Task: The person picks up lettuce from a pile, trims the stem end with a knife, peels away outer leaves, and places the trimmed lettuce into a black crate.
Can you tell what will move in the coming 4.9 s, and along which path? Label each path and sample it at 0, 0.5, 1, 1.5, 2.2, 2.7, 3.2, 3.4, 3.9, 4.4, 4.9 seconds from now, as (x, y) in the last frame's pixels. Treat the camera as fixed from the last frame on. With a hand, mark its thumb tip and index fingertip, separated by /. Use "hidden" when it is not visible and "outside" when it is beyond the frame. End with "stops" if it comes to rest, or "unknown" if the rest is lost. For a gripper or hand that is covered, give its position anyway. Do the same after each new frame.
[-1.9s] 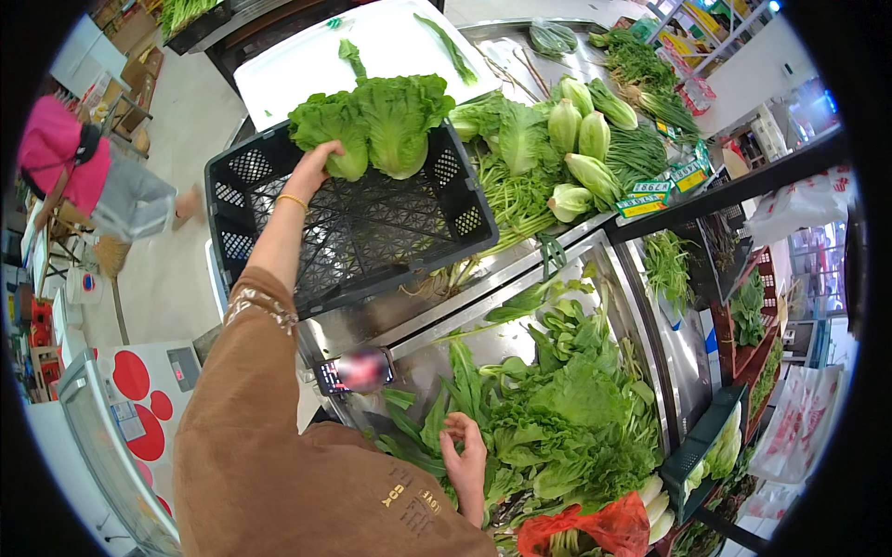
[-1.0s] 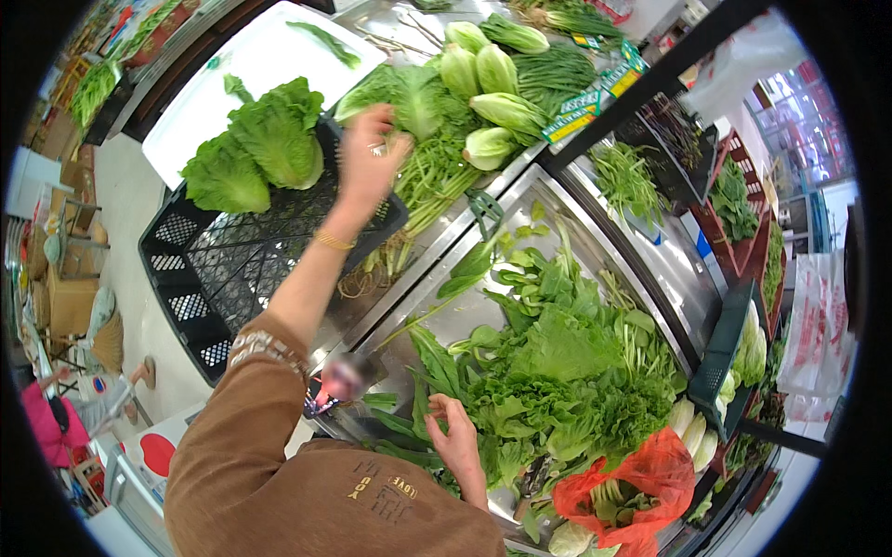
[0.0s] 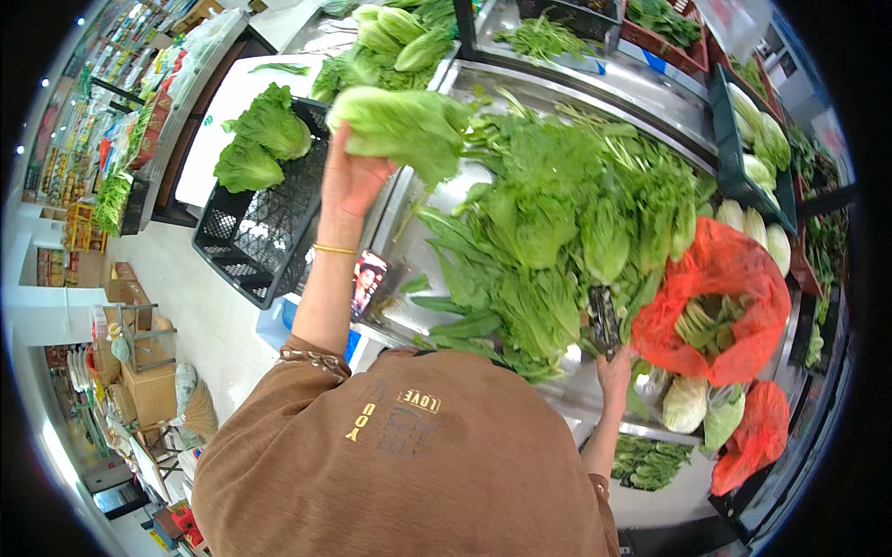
knife with dark blade and wooden handle: (604, 320) (559, 305) (607, 313) (602, 342) (608, 354) (608, 360) (605, 353) (603, 347) (598, 330) (591, 309) (576, 260)
romaine lettuce head: (400, 128) (526, 319) (509, 316) (453, 285) (333, 151) (319, 155) stops
romaine lettuce head: (422, 50) (422, 50) (422, 50) (422, 50) (422, 50) (422, 50) (428, 61) (429, 58) (426, 60) (423, 112) (525, 297)
left hand: (340, 123)/(373, 109) (524, 336)/(535, 293) (501, 324)/(515, 297) (462, 321)/(473, 326) (336, 157)/(346, 147) (399, 78)/(394, 58) (414, 86)/(406, 69) (419, 82)/(403, 57) (426, 83)/(409, 65) (435, 127)/(421, 93) (519, 315)/(532, 282)
right hand: (604, 356)/(620, 345) (560, 360)/(578, 354) (595, 356)/(603, 342) (592, 371)/(594, 368) (595, 369)/(599, 375) (587, 382)/(593, 387) (585, 376)/(583, 387) (588, 403)/(594, 406) (597, 385)/(598, 389) (577, 333)/(587, 321) (576, 310)/(587, 300)

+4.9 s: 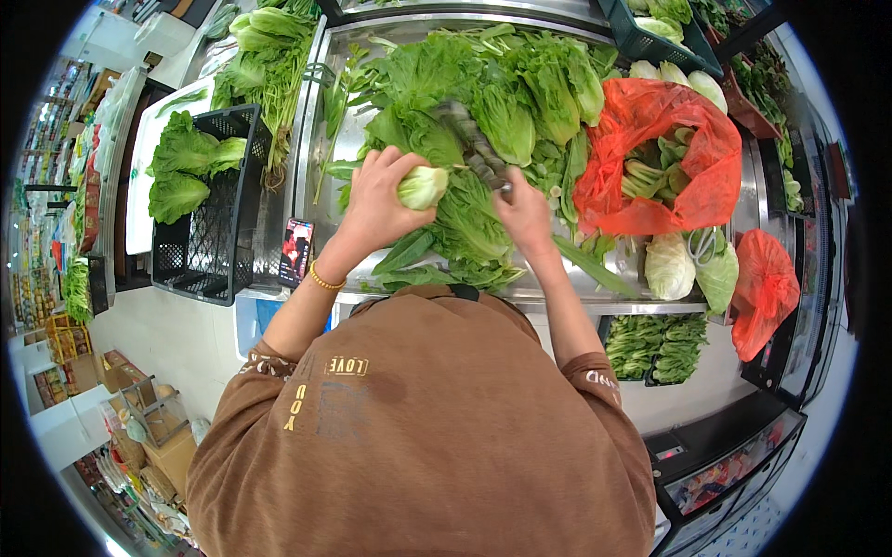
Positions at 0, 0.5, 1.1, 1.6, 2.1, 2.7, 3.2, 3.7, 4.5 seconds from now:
knife with dark blade and wooden handle: (477, 148) (546, 200) (566, 174) (541, 144) (574, 140) (547, 114) (389, 149) (530, 152) (401, 138)
romaine lettuce head: (420, 185) (368, 159) (198, 192) (229, 187) stops
romaine lettuce head: (270, 23) (270, 23) (270, 23) (270, 23) (280, 26) (252, 23) (352, 140) (450, 167) (330, 195)
left hand: (427, 210)/(426, 172) (406, 220)/(420, 215) (224, 202)/(202, 186) (256, 207)/(241, 190) (267, 13)/(251, 31) (262, 29)/(234, 16) (389, 174)/(381, 133) (462, 223)/(495, 222) (333, 207)/(350, 195)
right hand: (496, 195)/(504, 181) (539, 222)/(543, 209) (539, 203)/(547, 206) (517, 179)/(526, 183) (537, 177)/(549, 181) (514, 157)/(526, 156) (449, 181)/(455, 160) (515, 186)/(496, 179) (394, 208)/(403, 195)

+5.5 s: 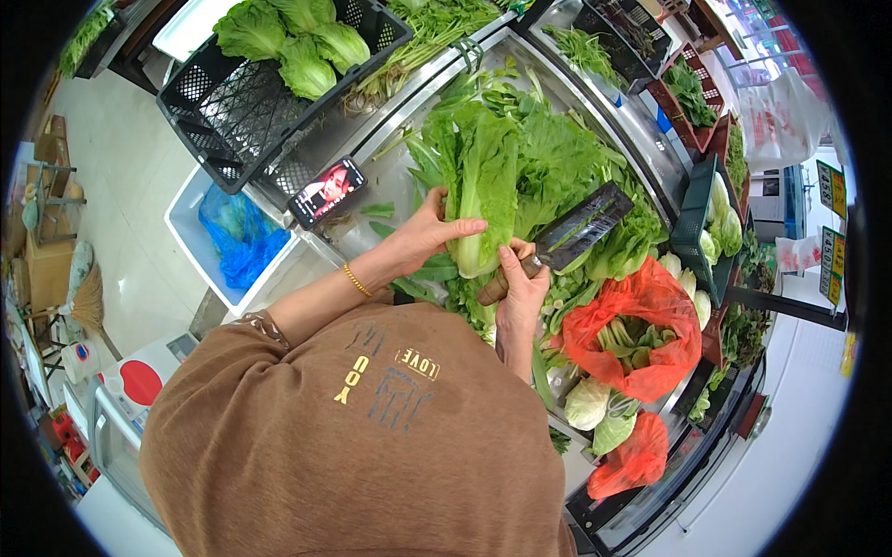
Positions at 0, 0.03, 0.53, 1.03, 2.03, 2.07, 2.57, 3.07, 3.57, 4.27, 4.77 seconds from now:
knife with dark blade and wooden handle: (571, 234) (573, 237) (572, 260) (621, 319) (629, 268) (632, 256) (635, 247) (641, 241) (605, 247) (550, 256) (550, 257)
romaine lettuce head: (482, 188) (484, 189) (490, 195) (401, 165) (220, 62) (215, 65) (221, 55) stops
romaine lettuce head: outside outside outside outside outside outside outside outside outside (491, 210) (477, 262)
left hand: (482, 224)/(460, 192) (483, 225)/(460, 192) (485, 236)/(467, 191) (397, 181)/(421, 172) (242, 69)/(199, 76) (236, 72)/(195, 78) outside outside outside (493, 246)/(502, 187) (476, 292)/(495, 245)
right hand: (502, 250)/(518, 256) (503, 251)/(519, 257) (514, 258)/(530, 266) (571, 311)/(576, 309) (586, 268)/(588, 276) (588, 261)/(590, 269) (584, 253)/(590, 262) (578, 264)/(585, 272) (564, 206)/(569, 211) (533, 292)/(542, 282) (536, 297)/(546, 294)

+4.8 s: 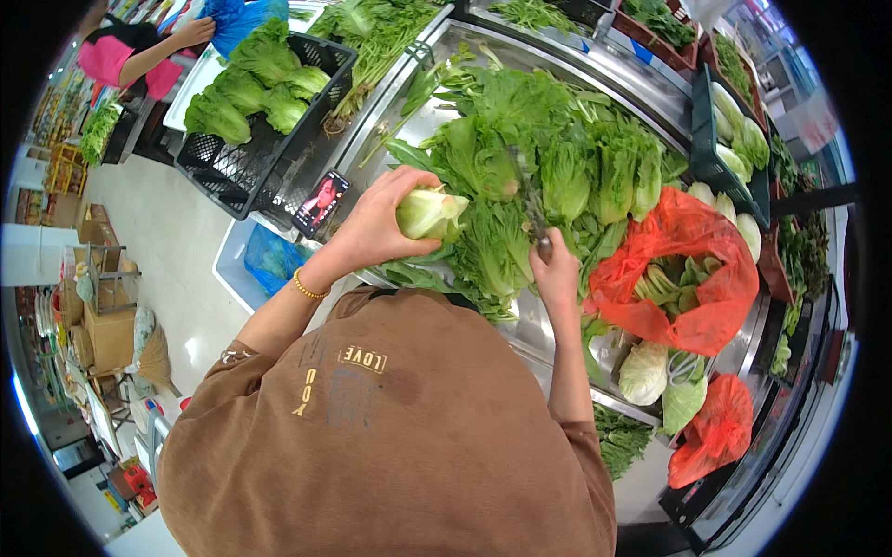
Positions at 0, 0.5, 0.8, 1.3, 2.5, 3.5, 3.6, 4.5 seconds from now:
knife with dark blade and wooden handle: (530, 202) (529, 177) (574, 163) (491, 136) (474, 135) (465, 143) (467, 145) (459, 146)
romaine lettuce head: (429, 214) (474, 200) (489, 173) (376, 164) (194, 149) (206, 151) stops
romaine lettuce head: (310, 24) (310, 24) (310, 24) (310, 24) (310, 24) (323, 37) (323, 37) (331, 22)
left hand: (432, 241)/(436, 190) (458, 268)/(488, 246) (416, 211)/(420, 157) (335, 175)/(389, 165) (234, 125)/(206, 128) (327, 49)/(302, 60) (330, 49)/(307, 62) (332, 30)/(323, 40)
right hand: (528, 248)/(539, 242) (510, 219)/(493, 206) (514, 204)/(506, 188) (449, 201)/(447, 184) (450, 179)/(458, 180) (438, 178)/(446, 172) (438, 182)/(447, 176) (431, 183)/(441, 181)

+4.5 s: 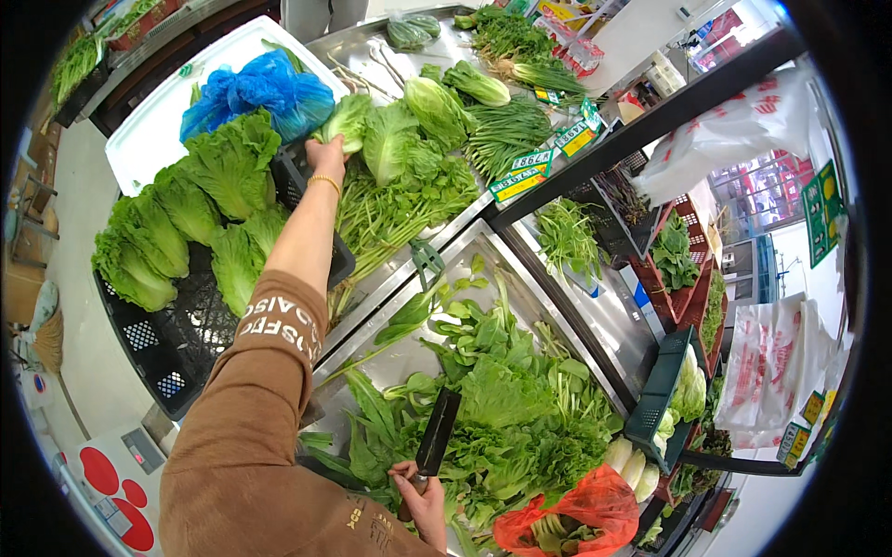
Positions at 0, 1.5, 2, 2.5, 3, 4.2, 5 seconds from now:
knife with dark blade and wooden handle: (435, 439) (519, 516) (525, 504) (510, 523) (493, 530) (512, 537) (528, 503)
romaine lettuce head: (346, 123) outside (471, 533) (463, 510) (442, 502) (235, 354) (218, 284)
left hand: (341, 133)/(325, 138) (449, 551)/outside (441, 542)/(447, 499) (442, 517)/(441, 474) (414, 497)/(432, 469) (235, 378)/(258, 344) (235, 305)/(216, 297)
right hand: (396, 476)/(406, 475) (485, 533)/(481, 520) (465, 534)/(468, 513) (453, 522)/(455, 531) (433, 520)/(435, 531) (481, 531)/(482, 533) (485, 504)/(487, 511)

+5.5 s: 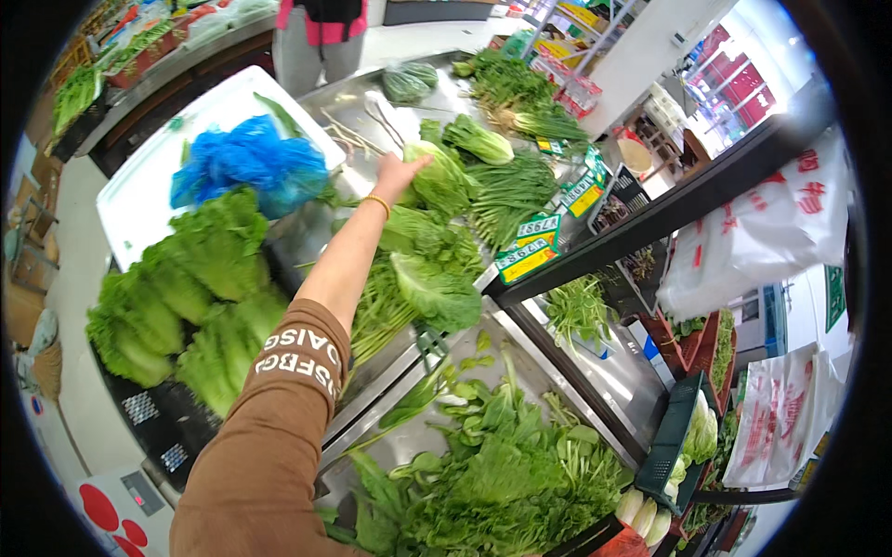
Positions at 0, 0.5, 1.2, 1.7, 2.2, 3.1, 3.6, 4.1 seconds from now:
knife with dark blade and wooden handle: (592, 538) (558, 547) (500, 534) outside outside outside outside outside
romaine lettuce head: (439, 175) (435, 179) outside outside outside outside outside (166, 402)
left hand: (427, 159)/(393, 160) (460, 191)/(423, 170) outside outside outside/(397, 546) outside outside/(408, 556) (172, 432)/(181, 411)

